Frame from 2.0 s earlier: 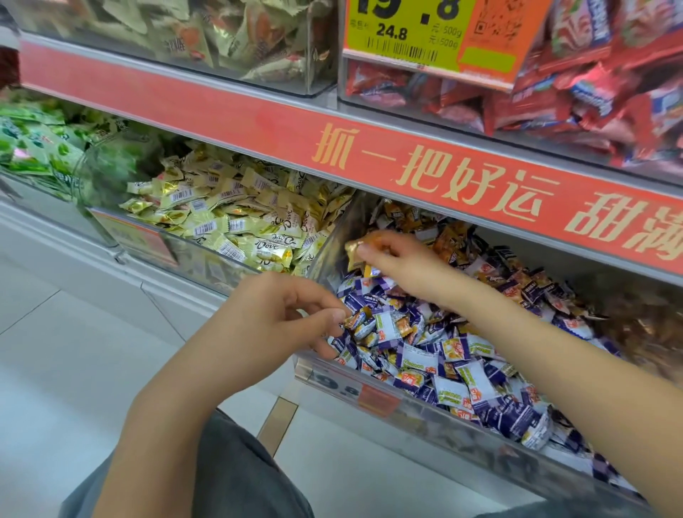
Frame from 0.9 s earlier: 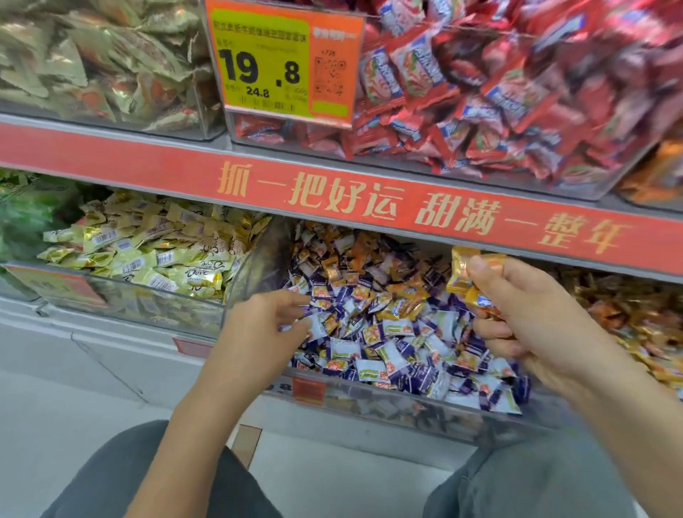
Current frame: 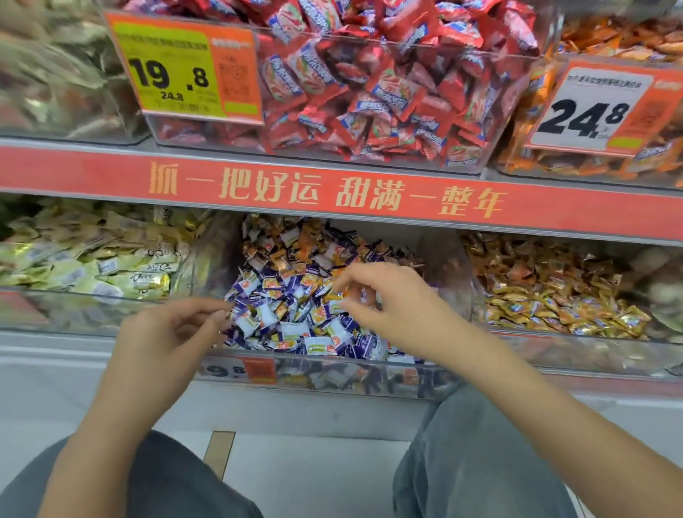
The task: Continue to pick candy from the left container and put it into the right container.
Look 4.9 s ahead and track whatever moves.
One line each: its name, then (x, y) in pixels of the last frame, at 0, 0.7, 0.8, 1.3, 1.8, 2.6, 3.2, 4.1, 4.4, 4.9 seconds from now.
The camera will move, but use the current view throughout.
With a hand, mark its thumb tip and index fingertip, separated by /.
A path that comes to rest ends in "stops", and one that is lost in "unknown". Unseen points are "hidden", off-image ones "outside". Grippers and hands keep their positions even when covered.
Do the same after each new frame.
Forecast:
bunch of gold-wrapped candies: hidden hidden (277, 258) (287, 265) (313, 254) (353, 260) (360, 278) (323, 294) (321, 278) (433, 292)
left hand: (226, 315)/(238, 310) (216, 302)/(214, 288) (208, 305)/(216, 287) (210, 302)/(222, 297) (253, 311)/(266, 298) (285, 270)/(283, 287) (312, 291)/(306, 272) (324, 293)/(313, 258) (311, 288)/(300, 231) (316, 318)/(328, 266)
right hand: (340, 299)/(332, 294) (263, 272)/(261, 264) (270, 274)/(263, 237) (270, 249)/(270, 249) (308, 242)/(305, 245) (332, 244)/(327, 252) (327, 253)/(345, 264) (298, 247)/(283, 270) (305, 255)/(285, 266) (403, 264)/(390, 257)

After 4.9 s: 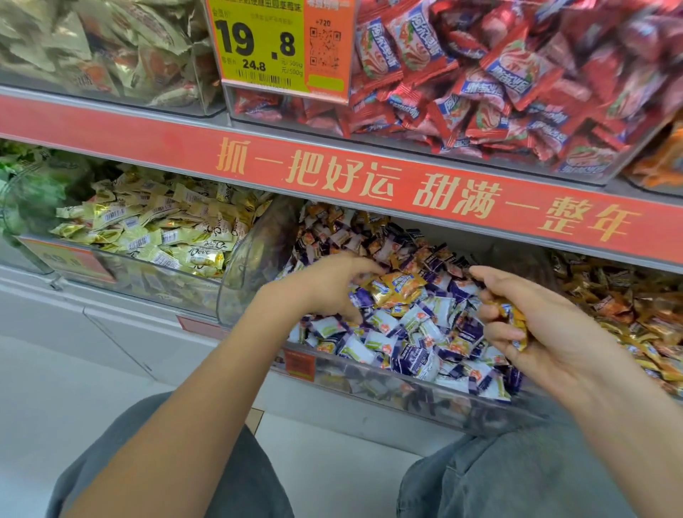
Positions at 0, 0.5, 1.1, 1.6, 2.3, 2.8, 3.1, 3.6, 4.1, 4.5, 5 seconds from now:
bunch of gold-wrapped candies: (513, 320) (551, 355) (588, 387) outside hidden hidden hidden hidden hidden hidden hidden
bunch of gold-wrapped candies: (396, 288) (406, 287) (387, 272) outside hidden hidden hidden hidden hidden hidden hidden
bunch of gold-wrapped candies: hidden hidden hidden hidden hidden hidden (382, 294) (393, 264) (414, 265) (486, 296) (620, 311)
left hand: (366, 321)/(386, 267) (410, 309)/(407, 268) (404, 265)/(407, 269) outside (638, 327)/(651, 308) (340, 291)/(364, 290) (347, 334)/(356, 305) (330, 305)/(347, 288) (375, 312)/(372, 297) (380, 296)/(372, 296) (570, 311)/(574, 296)
right hand: (479, 280)/(464, 270) (517, 303)/(497, 295) (548, 329)/(524, 315) outside outside (499, 269)/(481, 258) (385, 313)/(361, 264) (379, 272)/(371, 269) (414, 261)/(404, 251) (486, 293)/(477, 279) (627, 309)/(633, 272)

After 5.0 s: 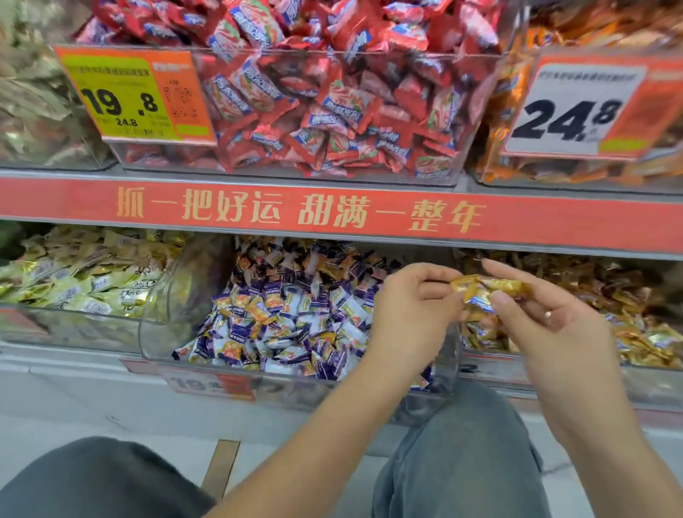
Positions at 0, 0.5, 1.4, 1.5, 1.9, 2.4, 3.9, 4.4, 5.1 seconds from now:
gold-wrapped candy: hidden hidden (311, 347) (319, 327) (361, 278) hidden hidden hidden hidden
left hand: (458, 298)/(460, 284) (352, 336)/(382, 332) (280, 348)/(247, 384) (287, 352)/(270, 374) (289, 373)/(309, 346) (273, 336)/(277, 322) (210, 366)/(209, 356) (212, 369)/(207, 358) (217, 370)/(209, 361)
right hand: (493, 290)/(488, 257) (483, 317)/(462, 307) (313, 365)/(307, 343) (313, 341)/(312, 329) (347, 289)/(343, 280) (498, 288)/(508, 273) (257, 351)/(246, 347) (266, 322)/(262, 316) (231, 303)/(233, 304)

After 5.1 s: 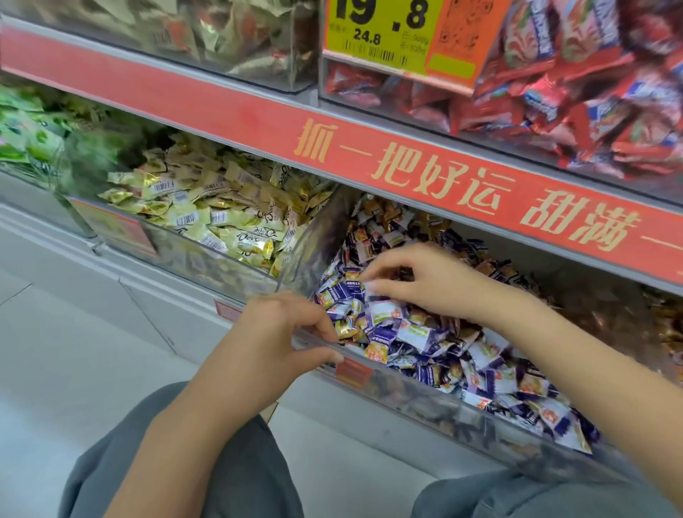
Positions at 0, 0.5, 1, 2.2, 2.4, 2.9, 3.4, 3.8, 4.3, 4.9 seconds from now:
bunch of orange and gold candies: hidden hidden hidden hidden hidden hidden (405, 275) (442, 261) (415, 256) hidden
left hand: (344, 358)/(338, 345) (345, 358)/(339, 346) (348, 355)/(338, 347) (349, 347)/(338, 337) (348, 347)/(337, 335) (347, 346)/(337, 335) (356, 274)/(367, 246) (356, 271)/(373, 286) (362, 293)/(381, 257) (377, 260)/(370, 232)
right hand: (360, 282)/(355, 283) (359, 323)/(342, 303) (359, 262)/(364, 260) (366, 249)/(381, 266) (373, 270)/(362, 236) (366, 256)/(361, 259) (399, 253)/(384, 252) (436, 240)/(422, 242) (391, 225)/(395, 247) (411, 236)/(410, 250)

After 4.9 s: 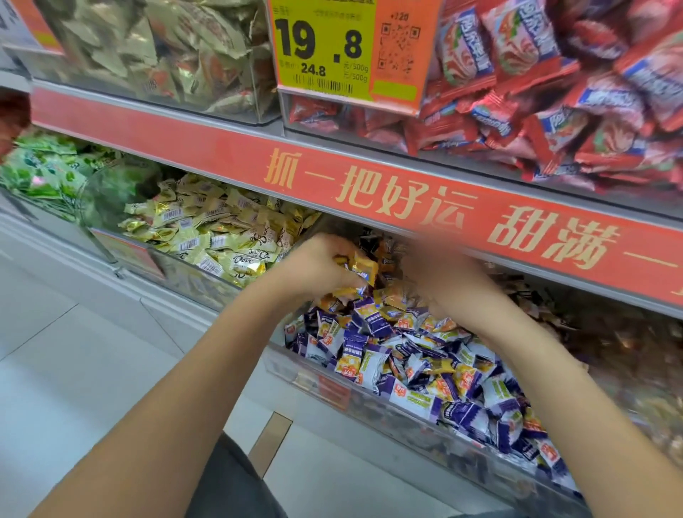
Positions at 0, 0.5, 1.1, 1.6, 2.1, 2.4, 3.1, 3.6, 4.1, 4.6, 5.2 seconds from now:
bunch of orange and gold candies: hidden hidden hidden (490, 325) (531, 351) (536, 353) (559, 361) outside hidden hidden hidden
bunch of gold-wrapped candies: (355, 273) (332, 300) (320, 306) (363, 309) (407, 322) (437, 328) (476, 336) (528, 346) outside hidden hidden
left hand: (367, 279)/(362, 251) (338, 310)/(342, 306) (322, 314)/(323, 312) (365, 316)/(359, 315) (409, 332)/(396, 308) (443, 339)/(445, 330) (480, 337)/(479, 317) (521, 359)/(533, 363) outside outside (381, 330)/(387, 302)
right hand: (398, 255)/(402, 268) (371, 308)/(371, 271) (372, 278)/(374, 277) (442, 268)/(443, 291) (475, 306)/(473, 350) (499, 314)/(508, 335) (538, 326)/(506, 320) outside/(679, 353) outside outside (417, 299)/(411, 270)

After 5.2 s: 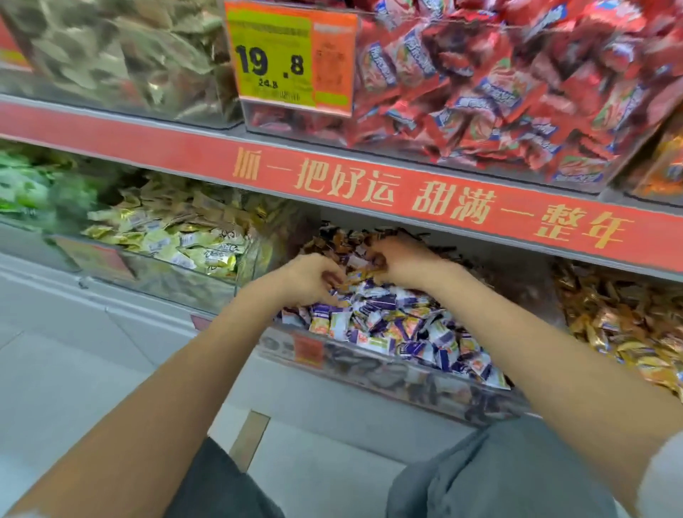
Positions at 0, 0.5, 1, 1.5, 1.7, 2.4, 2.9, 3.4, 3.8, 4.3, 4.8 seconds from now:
bunch of gold-wrapped candies: hidden (327, 268) (298, 291) (292, 291) (284, 292) (251, 295) (264, 293) (373, 296) hidden hidden hidden
bunch of gold-wrapped candies: hidden hidden hidden hidden hidden hidden (334, 254) (411, 288) hidden hidden hidden
left hand: (343, 304)/(347, 281) (343, 266)/(325, 277) (292, 286)/(315, 276) (304, 272)/(327, 273) (280, 242)/(295, 278) (260, 243)/(256, 285) (276, 250)/(273, 285) (375, 246)/(371, 290) (670, 325)/(652, 359) (619, 348)/(642, 337) (402, 348)/(437, 362)
right hand: (372, 276)/(366, 253) (359, 271)/(361, 257) (338, 260)/(335, 256) (300, 288)/(314, 272) (276, 281)/(281, 286) (322, 263)/(322, 253) (328, 246)/(315, 228) (422, 279)/(406, 255) outside/(674, 306) (572, 361)/(545, 326) (671, 322)/(654, 332)

